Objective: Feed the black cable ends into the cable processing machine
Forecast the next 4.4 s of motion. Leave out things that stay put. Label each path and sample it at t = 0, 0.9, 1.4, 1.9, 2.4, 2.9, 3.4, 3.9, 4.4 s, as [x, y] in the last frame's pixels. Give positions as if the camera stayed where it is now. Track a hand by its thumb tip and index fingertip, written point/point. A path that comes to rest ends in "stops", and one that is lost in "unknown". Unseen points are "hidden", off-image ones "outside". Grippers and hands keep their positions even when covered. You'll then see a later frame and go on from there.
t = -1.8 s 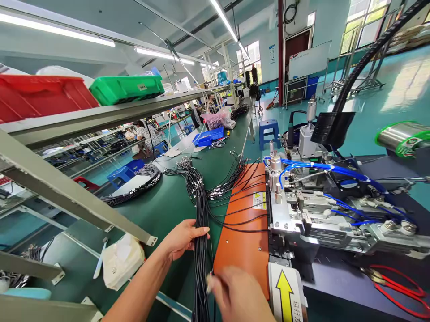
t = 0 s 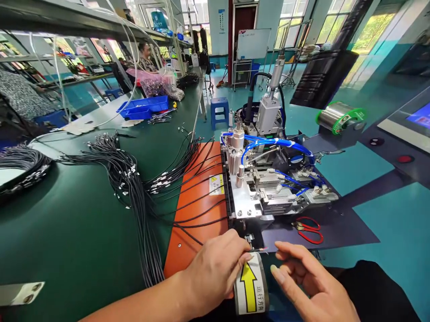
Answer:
black cable: [188, 234] [179, 239] [176, 240] [178, 239] [179, 240] [178, 240] [179, 240] [181, 237] [180, 237]
left hand: [246, 255]/[250, 258] [239, 250]/[235, 265] [239, 251]/[233, 268] [240, 256]/[236, 269] [240, 260]/[236, 270] [241, 260]/[236, 272] [241, 261]/[235, 273] [242, 259]/[249, 253] [232, 246]/[248, 241]
right hand: [277, 269]/[274, 248] [262, 265]/[256, 246] [261, 268]/[250, 245] [253, 259]/[247, 258] [261, 252]/[257, 251] [254, 248]/[251, 257] [255, 245]/[257, 264] [260, 243]/[257, 253] [257, 232]/[255, 243]

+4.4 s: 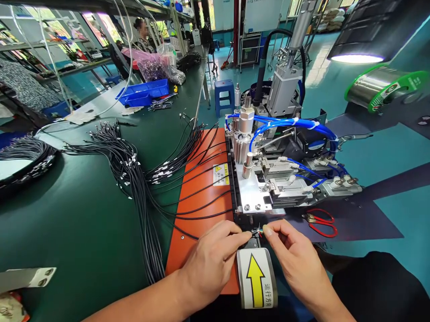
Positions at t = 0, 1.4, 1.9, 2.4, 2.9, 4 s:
right hand: [266, 227]/[263, 237] [265, 227]/[263, 237] [262, 238]/[255, 238] [264, 237]/[263, 244] [270, 235]/[265, 234] [266, 232]/[261, 232]

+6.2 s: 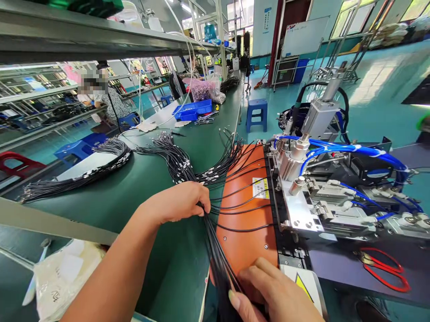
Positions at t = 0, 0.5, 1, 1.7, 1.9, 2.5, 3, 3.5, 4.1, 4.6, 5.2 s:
pair of black cables: [220, 250] [251, 244] [240, 214] [236, 219] [236, 220] [236, 220] [238, 219] [242, 220] [237, 227] stops
left hand: [203, 211]/[211, 216] [225, 219]/[239, 218] [310, 268]/[315, 255] [300, 268]/[292, 277] [299, 268]/[292, 277] [301, 273]/[298, 277] [300, 279]/[306, 269] [304, 271]/[315, 276] [297, 278]/[303, 280] [295, 274]/[304, 281] [295, 276]/[303, 283]

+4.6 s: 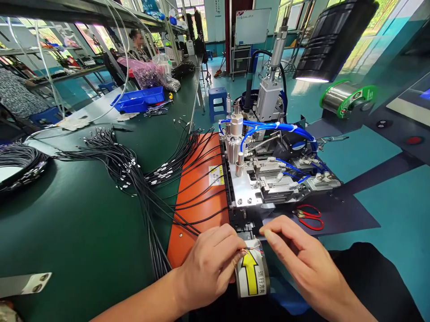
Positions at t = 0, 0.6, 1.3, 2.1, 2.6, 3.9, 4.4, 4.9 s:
left hand: [239, 251]/[247, 254] [239, 252]/[246, 257] [242, 254]/[236, 263] [235, 248]/[241, 252] [236, 247]/[239, 256] [234, 247]/[237, 254] stops
right hand: [268, 235]/[263, 242] [260, 244]/[260, 262] [259, 252]/[250, 249] [275, 234]/[271, 224] [264, 241]/[256, 235] [254, 249]/[253, 251] [245, 243]/[249, 248] [248, 240]/[246, 245]

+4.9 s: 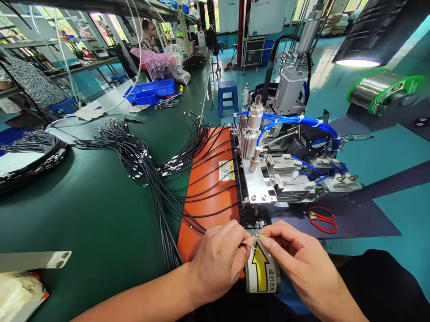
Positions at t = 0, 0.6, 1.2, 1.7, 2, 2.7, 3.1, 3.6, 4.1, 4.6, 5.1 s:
pair of black cables: [192, 222] [192, 223] [192, 223] [192, 223] [193, 223] [193, 223] [194, 211] [195, 214] stops
left hand: [245, 245]/[247, 251] [249, 243]/[248, 252] [248, 245]/[250, 251] [248, 246]/[250, 252] [247, 245]/[250, 252] [248, 245]/[252, 251] [238, 237]/[244, 249] [247, 238]/[256, 237] [245, 232]/[256, 229] stops
right hand: [262, 237]/[258, 242] [265, 241]/[258, 237] [266, 237]/[258, 231] [263, 233]/[263, 242] [264, 234]/[258, 230] [266, 234]/[265, 248] [275, 232]/[276, 248] [273, 225]/[272, 238] [271, 217]/[269, 229] stops

